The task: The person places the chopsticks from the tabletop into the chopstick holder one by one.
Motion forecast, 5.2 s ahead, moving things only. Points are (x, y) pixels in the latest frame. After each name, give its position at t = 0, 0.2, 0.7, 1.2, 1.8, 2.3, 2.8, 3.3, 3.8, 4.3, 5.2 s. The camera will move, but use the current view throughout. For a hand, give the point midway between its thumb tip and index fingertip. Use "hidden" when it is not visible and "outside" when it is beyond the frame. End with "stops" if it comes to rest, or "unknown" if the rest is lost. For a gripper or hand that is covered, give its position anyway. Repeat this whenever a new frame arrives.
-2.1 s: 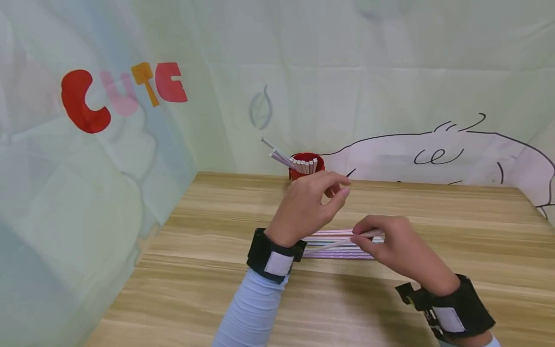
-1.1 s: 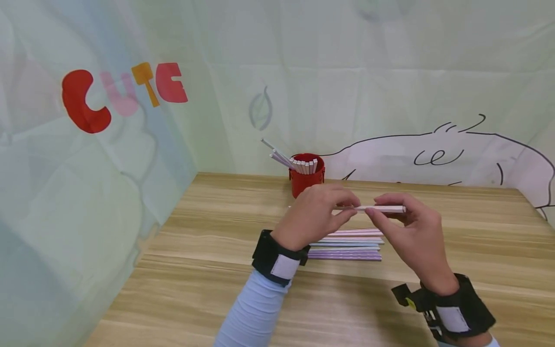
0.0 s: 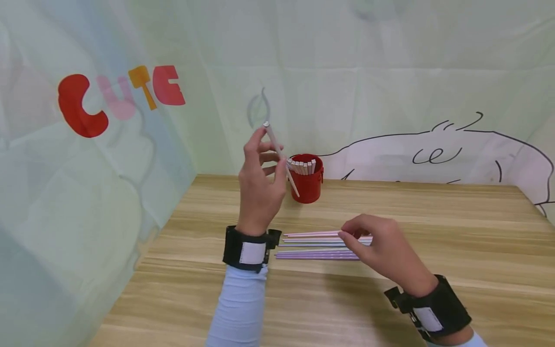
left hand: (267, 146) (252, 142) (245, 146) (254, 150) (278, 156) (275, 161) (282, 165) (301, 174) (327, 199) (330, 206) (332, 208)
right hand: (329, 235) (327, 237) (324, 240) (323, 243) (323, 243) (323, 245) (325, 244) (335, 255) (346, 258) (348, 258) (348, 242)

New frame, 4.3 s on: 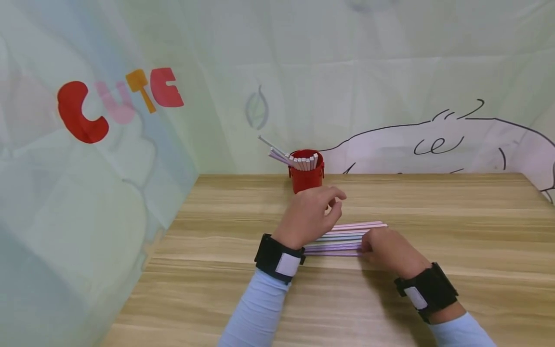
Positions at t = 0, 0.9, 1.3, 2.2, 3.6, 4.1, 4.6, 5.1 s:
purple chopstick: (334, 249) (332, 243) (336, 239) (346, 223) (309, 171) (276, 162) (274, 160) (278, 162)
left hand: (331, 201) (333, 203) (340, 210) (349, 217) (295, 162) (251, 153) (247, 155) (253, 158)
right hand: (352, 253) (351, 237) (350, 229) (354, 211) (341, 226) (340, 230) stops

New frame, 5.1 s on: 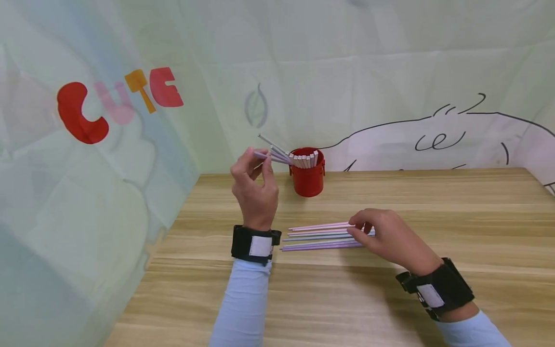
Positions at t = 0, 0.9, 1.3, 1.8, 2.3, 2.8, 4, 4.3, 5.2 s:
purple chopstick: (330, 248) (330, 248) (330, 248) (330, 248) (330, 248) (330, 248) (340, 230) (348, 225) (343, 219)
left hand: (252, 156) (262, 162) (270, 162) (282, 166) (288, 168) (290, 169) (337, 191) (359, 208) (350, 191)
right hand: (337, 229) (339, 231) (363, 236) (371, 245) (370, 247) (373, 246) (354, 217) (355, 214) (349, 221)

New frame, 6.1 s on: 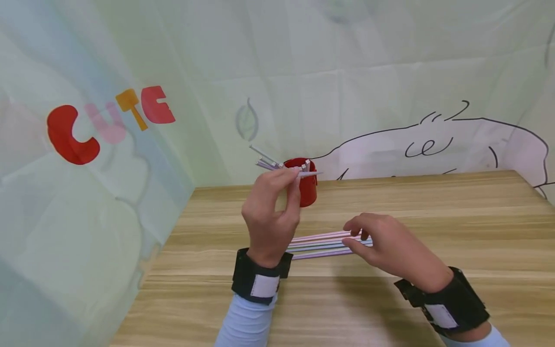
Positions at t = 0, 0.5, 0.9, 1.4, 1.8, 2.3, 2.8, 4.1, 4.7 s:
purple chopstick: (305, 174) (302, 173) (319, 181) (338, 190) (398, 191) (398, 191) (397, 186) (351, 192) (344, 202)
left hand: (289, 176) (296, 175) (297, 171) (295, 169) (294, 171) (295, 173) (290, 172) (317, 186) (353, 207)
right hand: (333, 238) (331, 241) (333, 241) (333, 242) (364, 220) (436, 205) (422, 200) (367, 193) (350, 211)

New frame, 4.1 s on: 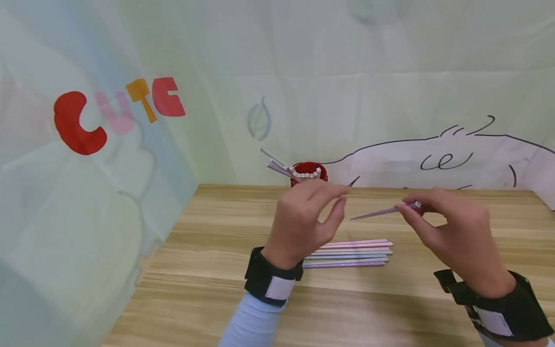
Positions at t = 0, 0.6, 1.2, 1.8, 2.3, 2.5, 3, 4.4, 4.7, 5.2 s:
purple chopstick: (386, 211) (383, 224) (314, 187) (286, 171) (291, 171) (292, 173) (298, 170) (306, 176) hidden hidden
purple chopstick: (336, 265) (336, 265) (336, 265) (336, 265) (336, 265) (336, 265) (336, 265) (329, 264) (331, 255) (335, 249)
left hand: (335, 196) (374, 221) (304, 179) (266, 166) (274, 166) (275, 168) (278, 166) (291, 171) (299, 175) (317, 185)
right hand: (388, 207) (372, 226) (345, 250) (355, 258) (359, 261) (360, 261) (360, 260) (366, 264) (358, 252) (352, 244)

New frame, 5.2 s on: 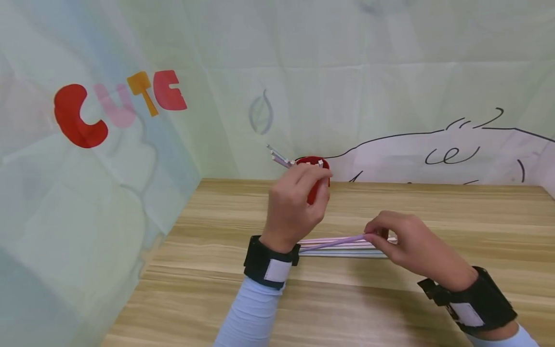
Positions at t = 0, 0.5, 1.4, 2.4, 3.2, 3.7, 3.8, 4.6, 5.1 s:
purple chopstick: (335, 243) (346, 237) (355, 223) (332, 185) (326, 169) (352, 189) (355, 193) (405, 216) (393, 208)
left hand: (319, 179) (349, 206) (360, 212) (331, 181) (321, 174) (313, 166) (313, 167) (313, 170) (306, 170)
right hand: (354, 239) (350, 232) (359, 222) (354, 246) (354, 247) (355, 248) (355, 248) (429, 234) (416, 213)

